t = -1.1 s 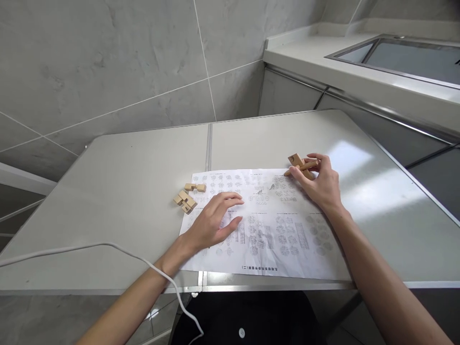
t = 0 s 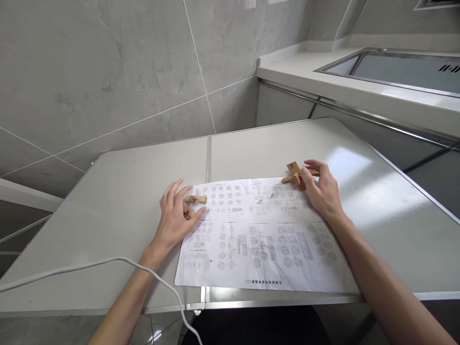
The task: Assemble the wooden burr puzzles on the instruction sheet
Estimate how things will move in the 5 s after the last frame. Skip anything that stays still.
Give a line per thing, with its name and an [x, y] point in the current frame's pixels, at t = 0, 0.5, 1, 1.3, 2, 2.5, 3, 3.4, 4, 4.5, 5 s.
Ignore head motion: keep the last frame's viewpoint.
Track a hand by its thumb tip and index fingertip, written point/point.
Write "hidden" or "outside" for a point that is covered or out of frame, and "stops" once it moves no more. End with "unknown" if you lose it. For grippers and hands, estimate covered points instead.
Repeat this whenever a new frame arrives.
light notched wooden piece: [187, 213] [183, 216] [189, 214] [187, 212] [181, 210] [185, 208] [225, 213] [226, 212] [222, 211] stops
light notched wooden piece: [190, 210] [187, 212] [193, 210] [191, 209] [186, 207] [191, 206] [231, 211] stops
light notched wooden piece: [196, 199] [196, 199] [198, 202] [195, 204] [191, 202] [197, 201] [238, 209] [240, 210] [241, 211] [243, 207] [244, 204]
left hand: [203, 208]/[193, 188] [200, 213]/[185, 189] [203, 208]/[198, 197] [201, 206]/[197, 201] [198, 206]/[186, 196] [203, 209]/[191, 193] [242, 224]/[237, 197] [243, 228]/[238, 197] [231, 225]/[229, 198] [229, 218]/[223, 193] [231, 221]/[227, 196]
right hand: [302, 170]/[305, 162] [287, 175]/[288, 162] [244, 196]/[239, 191] [246, 193]/[243, 190] [245, 195]/[242, 191] [244, 195]/[242, 193] [241, 201]/[236, 197] [239, 204]/[235, 199] [240, 204]/[240, 203] [242, 199]/[239, 200] [242, 197]/[241, 196]

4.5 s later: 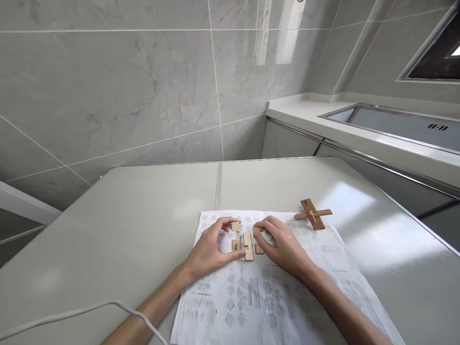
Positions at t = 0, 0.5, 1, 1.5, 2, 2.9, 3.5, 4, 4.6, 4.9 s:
light notched wooden piece: [236, 238] [238, 241] [238, 242] [241, 243] [247, 239] [255, 233] [256, 234] [257, 242] stops
light notched wooden piece: [258, 241] [259, 238] [256, 236] [255, 236] [259, 238] [266, 228] [254, 234] [255, 240] stops
left hand: [244, 254]/[239, 223] [246, 257]/[243, 227] [246, 259]/[243, 227] [252, 262]/[244, 224] [262, 267]/[255, 229] [259, 273]/[268, 250] [256, 269]/[270, 252] [257, 274]/[272, 257] [258, 275]/[275, 260] [259, 274]/[275, 261]
right hand: [258, 232]/[255, 233] [258, 230]/[256, 228] [261, 229]/[256, 226] [257, 232]/[255, 234] [263, 224]/[265, 234] [266, 218]/[266, 228] [258, 227]/[260, 234] [257, 230]/[268, 239] [260, 226]/[270, 239] [261, 226]/[271, 239]

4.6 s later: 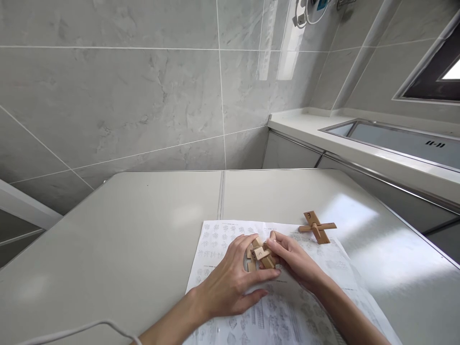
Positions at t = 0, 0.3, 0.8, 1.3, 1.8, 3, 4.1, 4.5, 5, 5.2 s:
light notched wooden piece: [263, 254] [264, 255] [264, 255] [257, 244] [254, 258] [255, 264] [241, 242] [244, 245] [249, 251] [247, 252]
light notched wooden piece: [251, 261] [251, 261] [251, 261] [251, 261] [251, 261] hidden [257, 242] [260, 250] [261, 253] [253, 264]
light notched wooden piece: [262, 252] [264, 252] [263, 252] [256, 247] [252, 258] [251, 257] [239, 238] [241, 240] [246, 246] [246, 248]
left hand: [264, 290]/[281, 275] [265, 289]/[282, 275] [264, 290]/[282, 275] [265, 287]/[267, 258] [263, 275]/[254, 239] [263, 284]/[256, 242] [249, 256]/[234, 224] [254, 260]/[237, 226] [260, 273]/[242, 230] [259, 274]/[241, 231]
right hand: [266, 237]/[275, 252] [267, 238]/[276, 252] [266, 237]/[276, 252] [263, 241]/[270, 252] [256, 248]/[265, 256] [256, 244]/[256, 255] [258, 246]/[253, 233] [267, 255]/[250, 238] [266, 242]/[248, 248] [265, 264]/[246, 250]

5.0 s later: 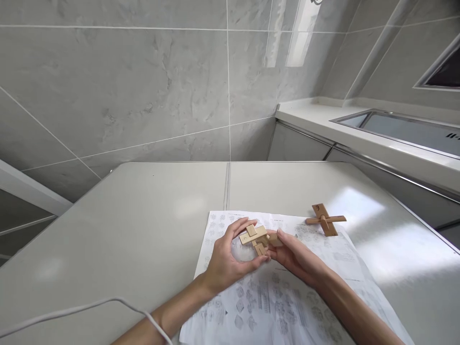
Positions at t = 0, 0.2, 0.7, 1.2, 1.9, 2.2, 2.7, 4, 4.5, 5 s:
light notched wooden piece: [256, 240] [255, 240] [251, 234] [245, 231] [254, 238] [259, 244] [253, 236] [259, 248] [260, 250] [262, 250]
light notched wooden piece: [274, 240] [268, 249] [270, 243] [266, 238] [266, 247] [270, 251] [264, 239] [260, 245] [262, 243] [260, 248]
light notched wooden piece: [253, 235] [253, 236] [250, 233] [244, 227] [252, 237] [256, 240] [250, 232] [253, 240] [254, 244] [254, 248]
left hand: [267, 261]/[249, 219] [266, 261]/[248, 219] [261, 251]/[243, 216] [251, 231]/[240, 214] [264, 253]/[248, 220] [269, 264]/[253, 224] [263, 249]/[247, 219] [272, 265]/[259, 223] [274, 270]/[262, 227] [274, 274]/[262, 226]
right hand: [274, 231]/[255, 237] [273, 252]/[253, 238] [267, 256]/[262, 234] [269, 234]/[264, 226] [264, 240]/[259, 225] [264, 240]/[257, 235] [267, 235]/[263, 228] [268, 247]/[258, 240] [273, 237]/[264, 232] [267, 240]/[271, 259]

